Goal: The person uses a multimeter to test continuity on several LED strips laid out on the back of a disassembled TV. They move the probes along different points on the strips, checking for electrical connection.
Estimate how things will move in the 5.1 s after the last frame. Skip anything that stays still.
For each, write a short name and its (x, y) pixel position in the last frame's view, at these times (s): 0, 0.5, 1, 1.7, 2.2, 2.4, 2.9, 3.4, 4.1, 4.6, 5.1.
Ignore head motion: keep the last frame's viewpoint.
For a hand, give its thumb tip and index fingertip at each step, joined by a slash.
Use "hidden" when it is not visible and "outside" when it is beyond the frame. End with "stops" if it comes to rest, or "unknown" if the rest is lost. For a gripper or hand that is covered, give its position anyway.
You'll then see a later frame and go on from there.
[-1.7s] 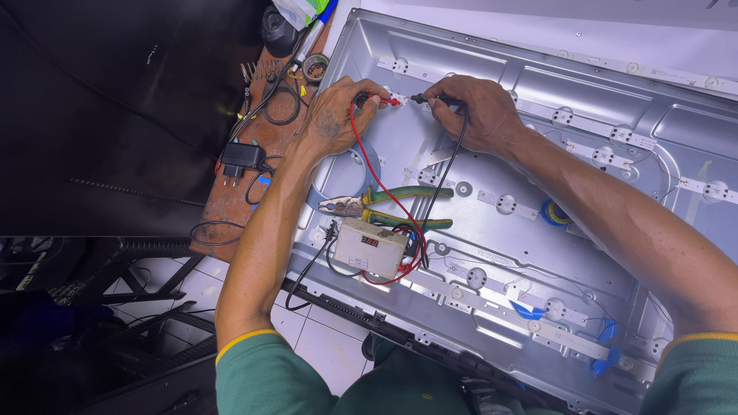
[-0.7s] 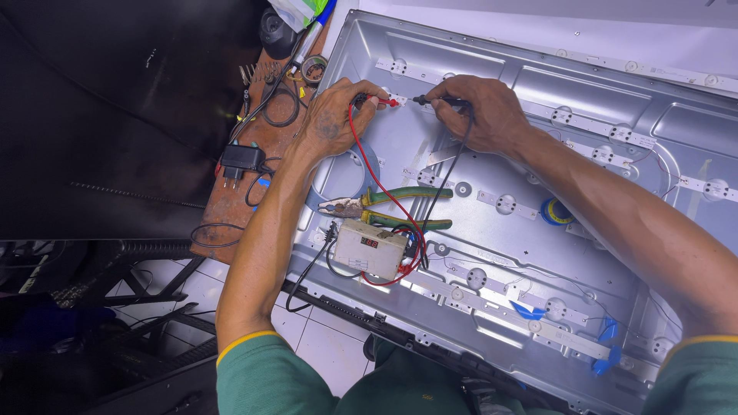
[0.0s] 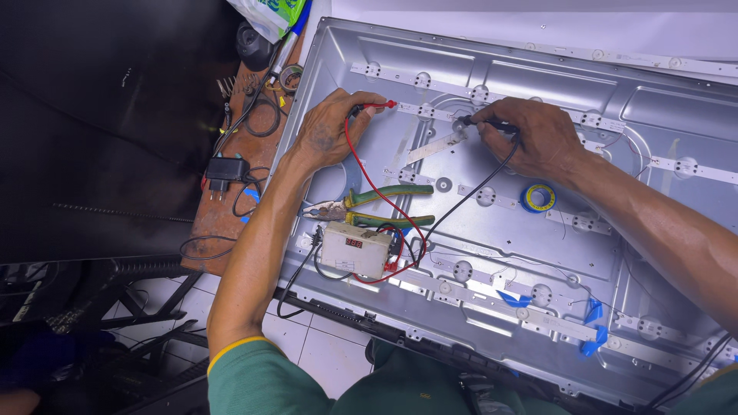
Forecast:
red test probe: (376, 105) (380, 109) (380, 108) (379, 108) (425, 132) (430, 135) (428, 135) (424, 137) (384, 113) (374, 106) (376, 110)
black test probe: (484, 122) (482, 120) (483, 120) (482, 121) (461, 101) (458, 100) (440, 103) (431, 103) (481, 121) (485, 148) (480, 138)
left hand: (372, 106)/(385, 101) (373, 110)/(386, 107) (375, 110)/(386, 106) (372, 112)/(385, 108) (414, 150)/(436, 137) (410, 153)/(439, 137) (409, 156)/(438, 137) (410, 154)/(437, 135) (380, 119)/(391, 112) (366, 109)/(382, 101) (369, 113)/(384, 105)
right hand: (482, 123)/(480, 120) (479, 121)/(476, 119) (480, 122)/(477, 120) (477, 123)/(474, 121) (460, 102)/(455, 99) (458, 103)/(452, 99) (440, 104)/(433, 101) (432, 106)/(424, 103) (477, 122)/(473, 117) (486, 153)/(476, 148) (481, 147)/(468, 134)

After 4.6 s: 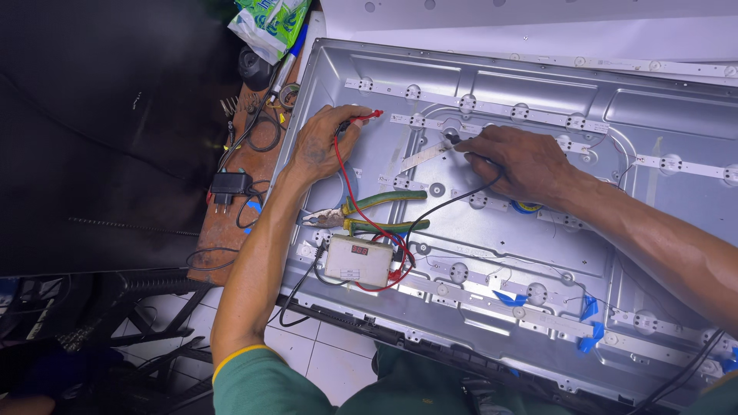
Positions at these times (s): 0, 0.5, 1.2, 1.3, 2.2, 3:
red test probe: (364, 116) (367, 120) (331, 147) (330, 147) (342, 144) (341, 160)
black test probe: (470, 151) (466, 142) (459, 170) (458, 169) (464, 174) (464, 174)
left hand: (358, 119)/(372, 112) (360, 123)/(374, 116) (309, 155)/(334, 150) (320, 149)/(336, 147) (333, 158)/(345, 149) (337, 147)/(323, 145)
right hand: (472, 156)/(463, 152) (467, 150)/(455, 139) (498, 197)/(464, 185) (499, 199)/(465, 188) (518, 193)/(493, 165) outside

